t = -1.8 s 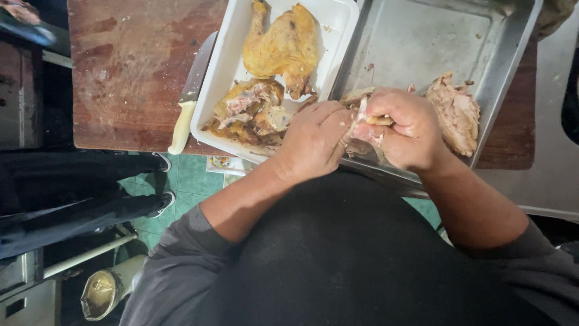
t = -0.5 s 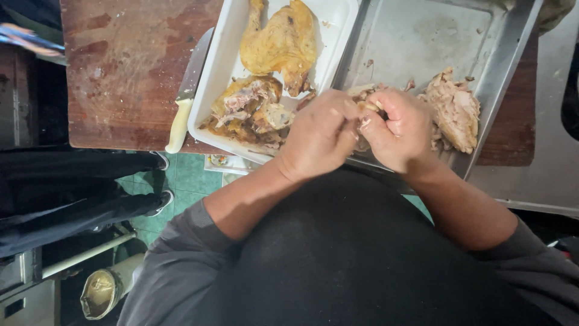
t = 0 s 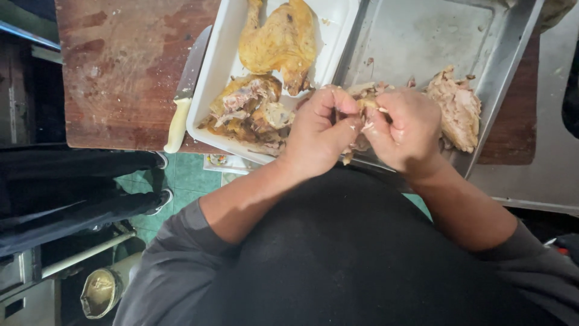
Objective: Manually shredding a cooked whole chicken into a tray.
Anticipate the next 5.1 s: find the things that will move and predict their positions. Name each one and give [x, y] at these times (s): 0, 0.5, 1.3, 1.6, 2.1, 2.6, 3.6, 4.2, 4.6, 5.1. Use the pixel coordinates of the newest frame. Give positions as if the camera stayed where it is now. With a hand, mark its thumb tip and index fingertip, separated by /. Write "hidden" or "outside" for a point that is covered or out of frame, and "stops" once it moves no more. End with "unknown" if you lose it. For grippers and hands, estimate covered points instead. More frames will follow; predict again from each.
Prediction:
small bony chicken piece: [362, 109] [367, 115] [259, 82] [190, 103] hidden hidden hidden hidden hidden hidden
chicken wing piece with white meat: [274, 116] [274, 116] [274, 116] [274, 116] [274, 116] [266, 122] [280, 107] [287, 100] [282, 105] [285, 112]
left hand: [357, 123]/[351, 116] [360, 125]/[363, 112] [264, 104]/[258, 90] [196, 108]/[189, 100] [218, 134]/[203, 127] [221, 127]/[206, 124] [240, 135]/[216, 111] [254, 126]/[235, 104] [244, 121]/[228, 105] [242, 117]/[238, 110]
right hand: [370, 110]/[377, 109] [374, 115]/[390, 118] [413, 106]/[408, 100] [404, 105]/[408, 98] [276, 139]/[265, 121] [261, 152]/[265, 133] [267, 113]/[266, 108] [268, 116]/[261, 107] [269, 116]/[259, 105] [268, 116]/[262, 111]

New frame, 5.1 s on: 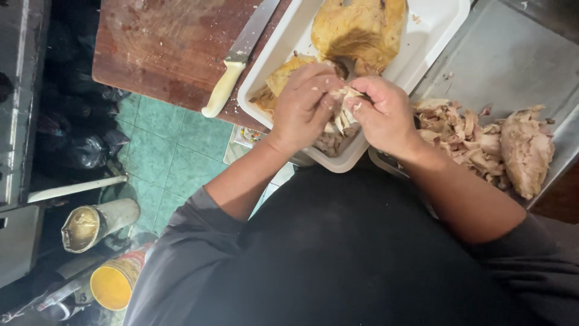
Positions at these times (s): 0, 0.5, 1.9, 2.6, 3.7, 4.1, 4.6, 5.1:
chicken wing piece with white meat: [345, 101] [350, 92] [364, 79] [351, 82] [366, 77] [359, 84] [353, 86] [346, 102]
left hand: [337, 93]/[338, 85] [330, 104]/[329, 100] [349, 95]/[347, 91] [337, 87]/[337, 80] [352, 88]/[345, 80] [342, 101]/[340, 89] [346, 95]/[345, 80] [339, 74]/[341, 73]
right hand: [350, 101]/[347, 94] [364, 89]/[360, 81] [377, 86]/[394, 57] [370, 88]/[372, 60] [372, 88]/[382, 78] [362, 104]/[362, 80] [351, 103]/[351, 85] [357, 106]/[359, 96]

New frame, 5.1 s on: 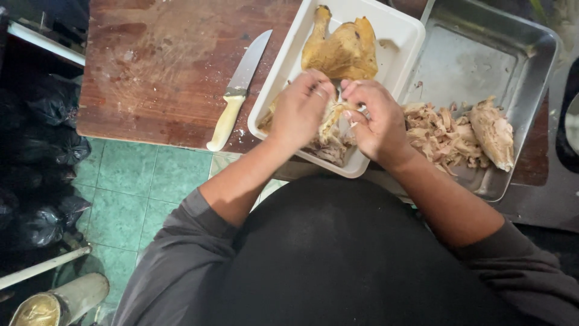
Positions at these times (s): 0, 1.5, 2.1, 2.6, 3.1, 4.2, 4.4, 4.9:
chicken wing piece with white meat: [334, 115] [342, 115] [339, 114] [344, 119] [341, 118] [348, 118] [342, 113] [332, 115]
left hand: [328, 87]/[329, 88] [333, 112]/[337, 94] [337, 100]/[340, 88] [340, 99]/[341, 95] [340, 99]/[338, 85] [341, 121]/[346, 111] [335, 116]/[336, 106] [322, 115]/[322, 105]
right hand: [347, 112]/[349, 101] [356, 94]/[349, 91] [352, 107]/[342, 86] [354, 95]/[353, 82] [360, 92]/[352, 95] [366, 95]/[354, 87] [369, 94]/[356, 83] [375, 92]/[360, 89]

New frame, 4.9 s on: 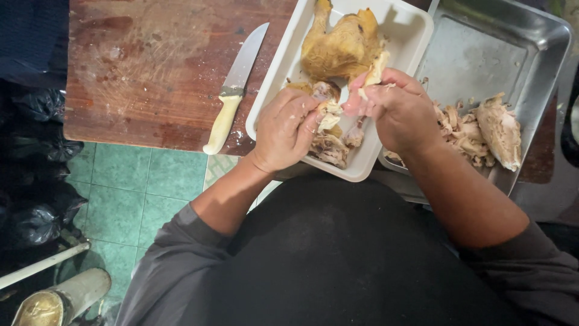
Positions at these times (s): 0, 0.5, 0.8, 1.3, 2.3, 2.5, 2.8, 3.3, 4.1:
chicken wing piece with white meat: [328, 113] [329, 113] [342, 127] [335, 119] [332, 125] [334, 124] [337, 116] [338, 121] [312, 102]
left hand: [318, 113]/[317, 103] [320, 110]/[321, 99] [333, 120]/[340, 113] [325, 121]/[328, 113] [325, 123]/[329, 122] [330, 126]/[334, 123] [329, 122]/[329, 119] [324, 126]/[321, 124] [301, 108]/[306, 108]
right hand: [373, 88]/[357, 85] [453, 113]/[451, 90] [356, 130]/[347, 113] [343, 121]/[339, 99] [339, 121]/[332, 108] [339, 120]/[333, 108] [345, 111]/[332, 93] [357, 94]/[344, 98] [444, 104]/[446, 95]

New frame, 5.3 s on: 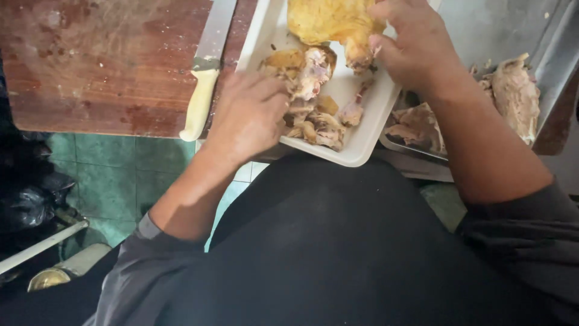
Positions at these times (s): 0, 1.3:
yellow chicken leg quarter: [337, 18] [343, 35]
left hand: [279, 113]/[283, 103] [303, 60]/[285, 14]
right hand: [375, 44]/[378, 19] [359, 45]/outside

